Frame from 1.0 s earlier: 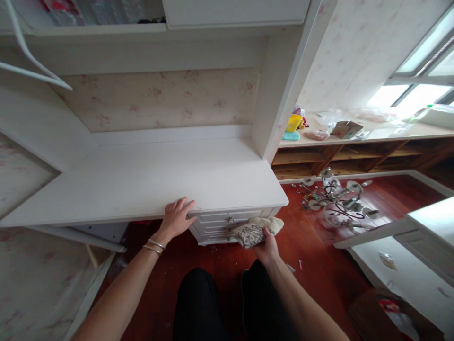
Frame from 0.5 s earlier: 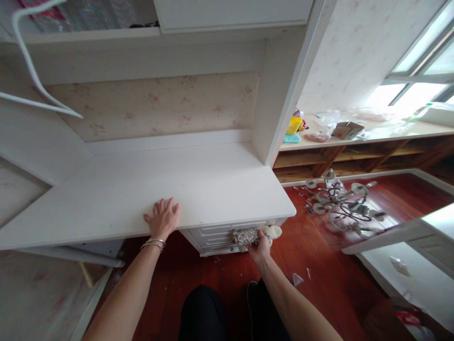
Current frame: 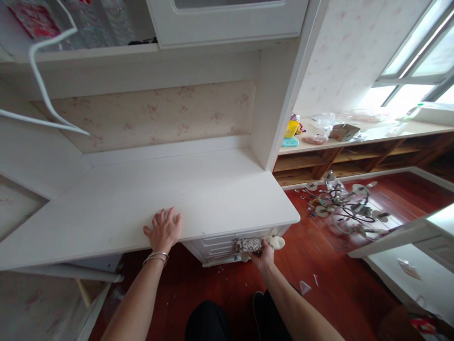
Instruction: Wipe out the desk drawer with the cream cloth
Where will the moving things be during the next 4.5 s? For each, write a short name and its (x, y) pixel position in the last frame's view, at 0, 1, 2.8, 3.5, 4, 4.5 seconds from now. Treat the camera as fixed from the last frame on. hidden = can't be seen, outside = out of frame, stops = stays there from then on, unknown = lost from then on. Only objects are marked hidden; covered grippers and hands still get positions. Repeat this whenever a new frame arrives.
cream cloth with brown pattern: (244, 246) (210, 249) hidden (196, 253) (226, 251) (264, 241)

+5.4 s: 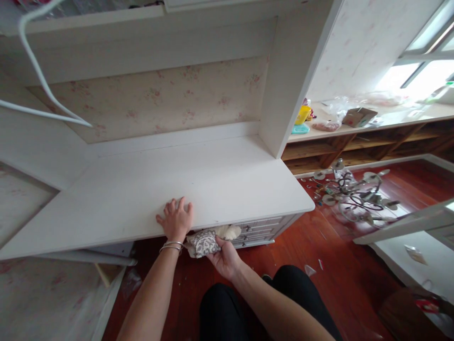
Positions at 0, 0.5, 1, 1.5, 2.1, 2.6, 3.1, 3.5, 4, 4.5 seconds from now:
cream cloth with brown pattern: (209, 241) (244, 234) (279, 228) (225, 238) (233, 239) (271, 231) (240, 235) (209, 244) (261, 235) (279, 231)

